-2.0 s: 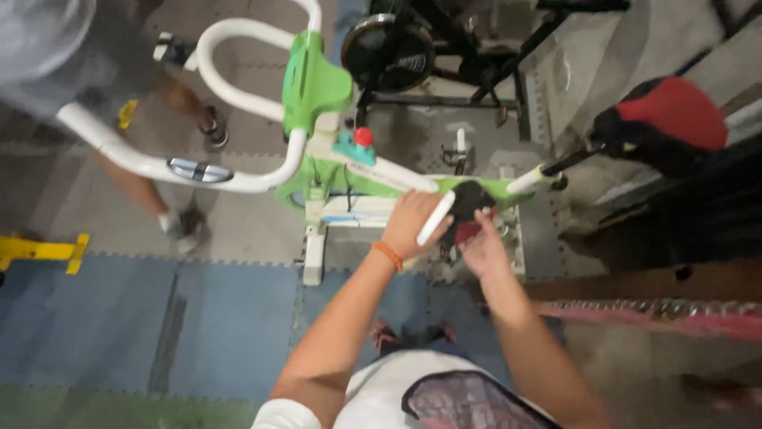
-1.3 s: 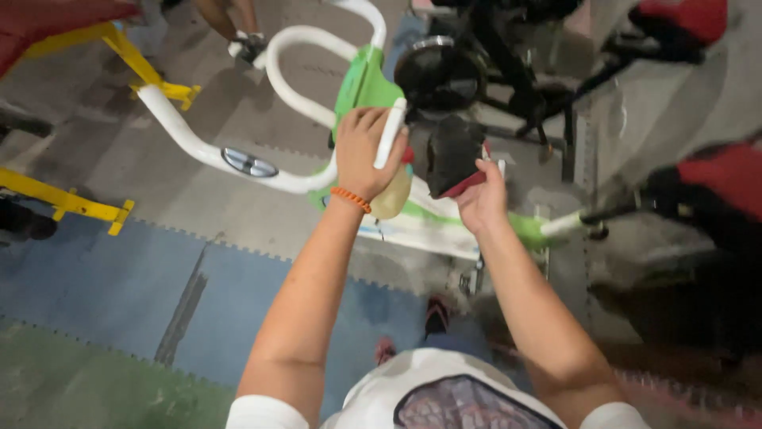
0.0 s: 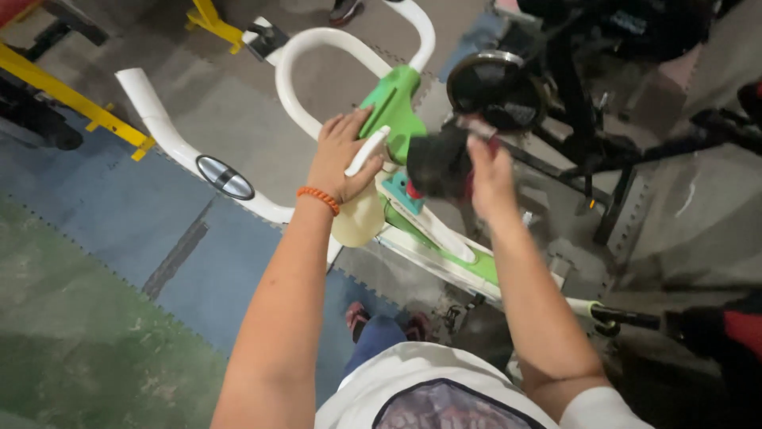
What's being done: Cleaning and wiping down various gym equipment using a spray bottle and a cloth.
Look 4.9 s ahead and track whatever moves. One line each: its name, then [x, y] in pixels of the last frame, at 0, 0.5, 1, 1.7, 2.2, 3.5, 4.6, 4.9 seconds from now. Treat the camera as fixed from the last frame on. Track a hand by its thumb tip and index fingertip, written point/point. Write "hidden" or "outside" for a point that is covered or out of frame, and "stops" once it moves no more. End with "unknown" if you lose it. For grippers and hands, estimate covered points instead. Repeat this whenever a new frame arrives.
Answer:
spray bottle with white trigger and pale yellow body: [361, 197] [360, 196] [358, 202] [359, 205] [491, 246] [527, 205] [475, 172] [474, 164]
dark red and black cloth: [443, 163] [404, 124] [410, 114] [458, 215] [563, 285] [682, 297] stops
left hand: [384, 164]/[382, 143] [383, 163]/[378, 147] [381, 168]/[378, 151] [390, 180]/[382, 165] [520, 247]/[532, 226] [545, 203]/[564, 184] [495, 166]/[508, 145] [496, 156]/[505, 135]
right hand: [467, 148]/[471, 142] [395, 145]/[401, 113] [417, 109]/[402, 111] [465, 199]/[466, 206] [573, 280]/[578, 286] [690, 290]/[703, 311] [686, 293]/[698, 314] [685, 294]/[697, 318]

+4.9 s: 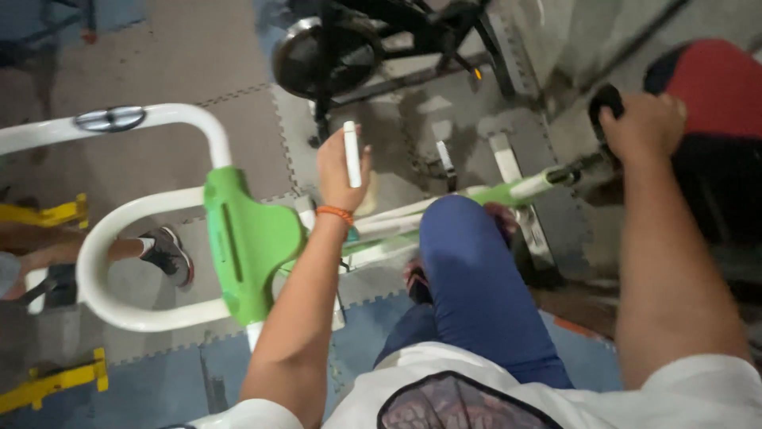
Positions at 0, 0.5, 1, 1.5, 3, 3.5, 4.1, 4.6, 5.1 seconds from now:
spray bottle with white trigger and pale yellow body: [357, 174] [353, 91] [293, 104] [277, 90] outside outside outside outside outside
dark red and black cloth: [605, 111] [470, 59] [330, 54] hidden outside outside outside outside outside
left hand: [367, 149]/[356, 127] [366, 77]/[346, 41] [311, 64]/[282, 41] [293, 57]/[271, 34] outside outside outside outside outside
right hand: [608, 107]/[631, 116] [474, 66]/[490, 62] [334, 81]/[337, 62] [297, 53]/[292, 34] outside outside outside outside outside

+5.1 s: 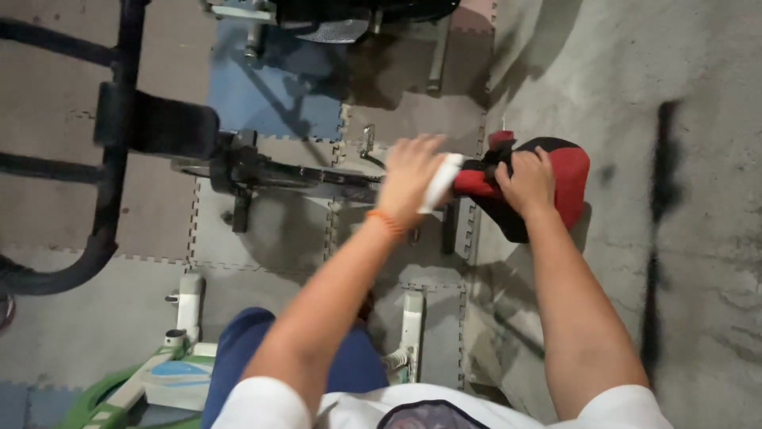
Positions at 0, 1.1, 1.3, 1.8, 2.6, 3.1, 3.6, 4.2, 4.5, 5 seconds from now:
spray bottle with white trigger and pale yellow body: [438, 188] [449, 154] [450, 153] [450, 154] [452, 148] [440, 160] [401, 184] [391, 206] [413, 209] [424, 196]
dark red and black cloth: [499, 155] [498, 171] [499, 169] [498, 170] [502, 166] [495, 162] [495, 156] [493, 163] [504, 160] [460, 179]
left hand: [441, 180]/[445, 157] [485, 141]/[491, 122] [485, 140]/[491, 122] [487, 142]/[495, 124] [486, 151]/[499, 125] [471, 150]/[483, 129] [416, 181]/[403, 161] [407, 188]/[390, 172] [431, 196]/[420, 173] [439, 188]/[442, 154]
right hand: [497, 168]/[510, 163] [497, 176]/[507, 164] [497, 176]/[508, 165] [497, 175]/[509, 167] [497, 175]/[509, 168] [497, 176]/[509, 170] [498, 172]/[510, 171] [496, 173]/[503, 176] [507, 168]/[504, 171] [471, 205]/[462, 162]

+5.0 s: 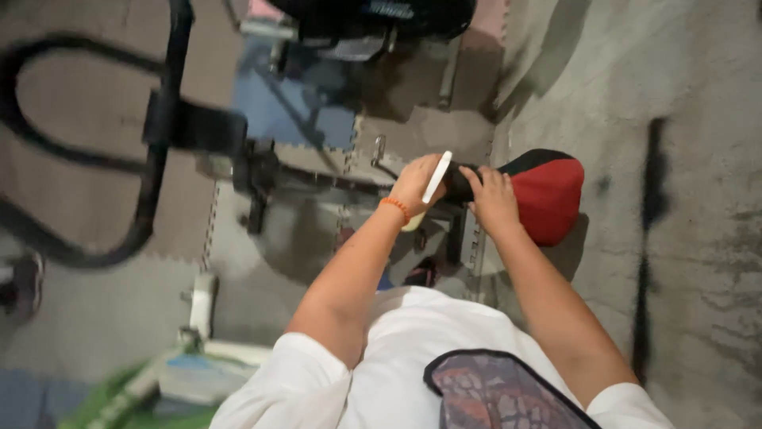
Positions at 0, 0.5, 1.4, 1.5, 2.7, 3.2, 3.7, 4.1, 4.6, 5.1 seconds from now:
spray bottle with white trigger and pale yellow body: [427, 195] [459, 184] [498, 209] [491, 207] [477, 204] [485, 205] [487, 199] [490, 196] [486, 211] [457, 232]
dark red and black cloth: [462, 182] [553, 177] [581, 172] [588, 183] [559, 203] [549, 210] [574, 201] [559, 210] [542, 234] [483, 219]
left hand: [441, 188]/[445, 157] [465, 194]/[483, 168] [512, 202]/[523, 173] [510, 189]/[509, 167] [496, 203]/[503, 176] [492, 206]/[504, 175] [486, 205]/[505, 179] [488, 202]/[508, 174] [487, 221]/[498, 184] [465, 227]/[469, 203]
right hand: [472, 207]/[463, 166] [539, 192]/[550, 195] [577, 167]/[568, 173] [589, 178]/[590, 182] [513, 209]/[528, 205] [528, 211]/[529, 222] [561, 186]/[547, 194] [538, 211]/[559, 207] [544, 219]/[523, 225] [472, 231]/[480, 227]

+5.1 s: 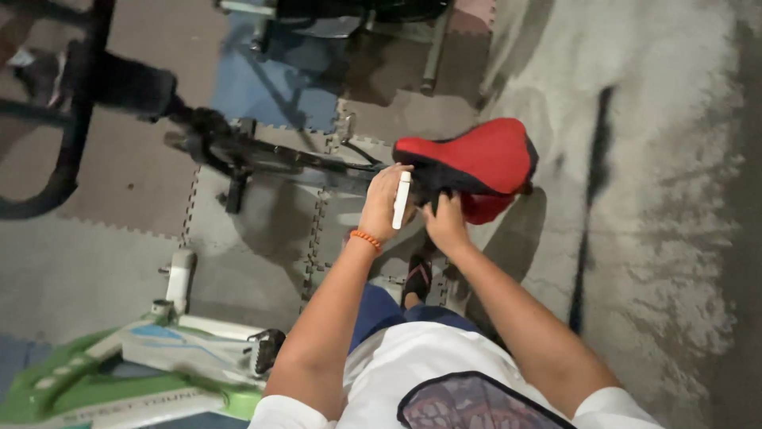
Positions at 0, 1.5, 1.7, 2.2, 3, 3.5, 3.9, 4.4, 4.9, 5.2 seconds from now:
spray bottle with white trigger and pale yellow body: [400, 203] [345, 199] [338, 192] [315, 180] [314, 180] [313, 175] [257, 148] [93, 118] [96, 132] [102, 122]
dark red and black cloth: [438, 194] [376, 180] [413, 179] [406, 184] [365, 179] [372, 176] [363, 145] [264, 103] [110, 65] [241, 107]
left hand: [410, 198]/[412, 172] [357, 198]/[353, 177] [352, 190]/[350, 169] [328, 180]/[328, 163] [328, 178]/[328, 163] [330, 175]/[328, 156] [275, 130]/[270, 109] [81, 85]/[66, 62] [110, 129]/[44, 61] [127, 125]/[50, 54]
right hand: [426, 207]/[435, 203] [381, 197]/[374, 184] [412, 193]/[414, 183] [392, 187]/[399, 171] [373, 184]/[380, 177] [377, 189]/[376, 178] [372, 146]/[375, 131] [259, 109]/[266, 82] [160, 111]/[110, 56] [256, 128]/[247, 99]

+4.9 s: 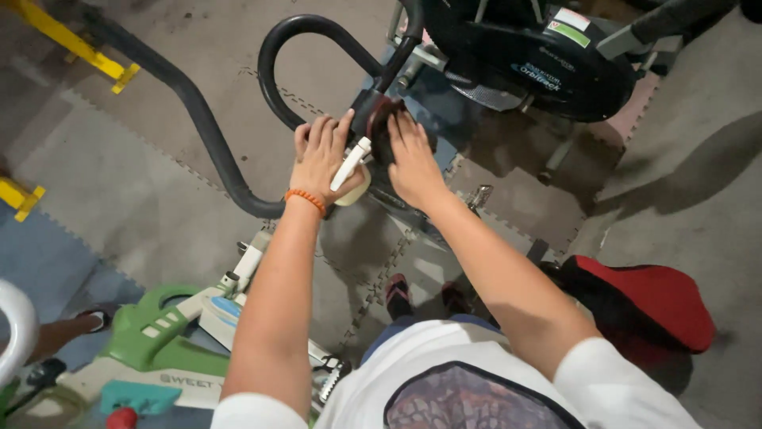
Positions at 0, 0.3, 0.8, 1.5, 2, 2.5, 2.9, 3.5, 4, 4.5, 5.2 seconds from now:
spray bottle with white trigger and pale yellow body: [352, 175] [358, 167] [367, 167] [364, 158] [362, 155] [360, 159] [356, 165] stops
dark red and black cloth: [383, 123] [438, 175] hidden hidden [432, 182] [424, 125] [406, 119] [412, 124] [413, 115] [413, 135] hidden
left hand: [360, 174]/[350, 111] [368, 172]/[355, 106] [380, 184]/[361, 108] [381, 179]/[359, 105] [366, 165]/[356, 98] [365, 165]/[358, 103] [362, 160]/[354, 102] [364, 168]/[353, 106] [367, 173]/[352, 107] stops
right hand: [396, 169]/[391, 118] [443, 197]/[447, 170] [413, 214]/[421, 200] [412, 195]/[409, 200] [444, 168]/[435, 158] [400, 175]/[397, 138] [385, 159]/[392, 131] [404, 133]/[423, 115] [389, 136]/[404, 118] [432, 123]/[428, 120] [400, 156]/[391, 169]

